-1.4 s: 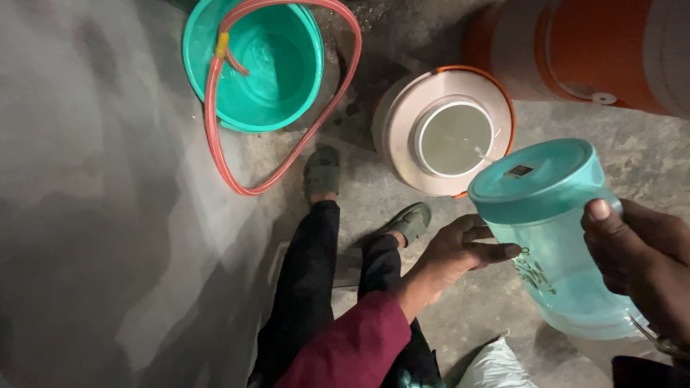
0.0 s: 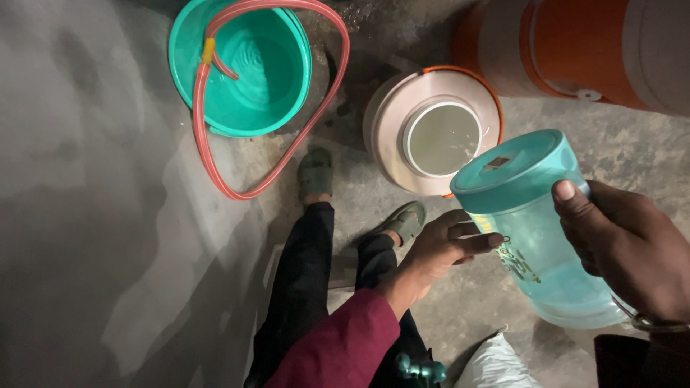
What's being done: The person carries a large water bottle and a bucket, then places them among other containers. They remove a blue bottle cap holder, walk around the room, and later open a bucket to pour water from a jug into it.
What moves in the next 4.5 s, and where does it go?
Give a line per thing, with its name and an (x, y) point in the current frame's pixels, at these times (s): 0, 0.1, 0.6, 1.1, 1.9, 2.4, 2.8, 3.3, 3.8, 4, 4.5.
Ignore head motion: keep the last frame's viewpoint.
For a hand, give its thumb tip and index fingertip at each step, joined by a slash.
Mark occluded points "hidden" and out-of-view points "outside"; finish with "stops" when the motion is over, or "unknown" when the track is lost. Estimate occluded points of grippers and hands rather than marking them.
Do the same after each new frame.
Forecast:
translucent teal plastic jug with lid: (538, 230) (538, 229) (539, 231) (539, 229) (521, 234) (528, 232) (527, 225) (521, 223) (532, 222) (531, 226) (541, 232)
left hand: (497, 240)/(492, 222) (495, 241)/(490, 223) (496, 239)/(494, 229) (490, 225)/(490, 225) (466, 194)/(457, 179) (483, 210)/(477, 165) (482, 201)/(476, 163) (481, 205)/(472, 161) (477, 208)/(474, 168) (479, 211)/(477, 173) (492, 216)/(493, 182)
right hand: (569, 191)/(571, 233) (569, 191)/(572, 232) (569, 188)/(570, 227) (583, 181)/(566, 219) (586, 177)/(565, 221) (567, 175)/(550, 219) (564, 174)/(552, 219) (550, 169)/(539, 215) (547, 173)/(537, 221) (550, 176)/(536, 221) (560, 185)/(540, 225)

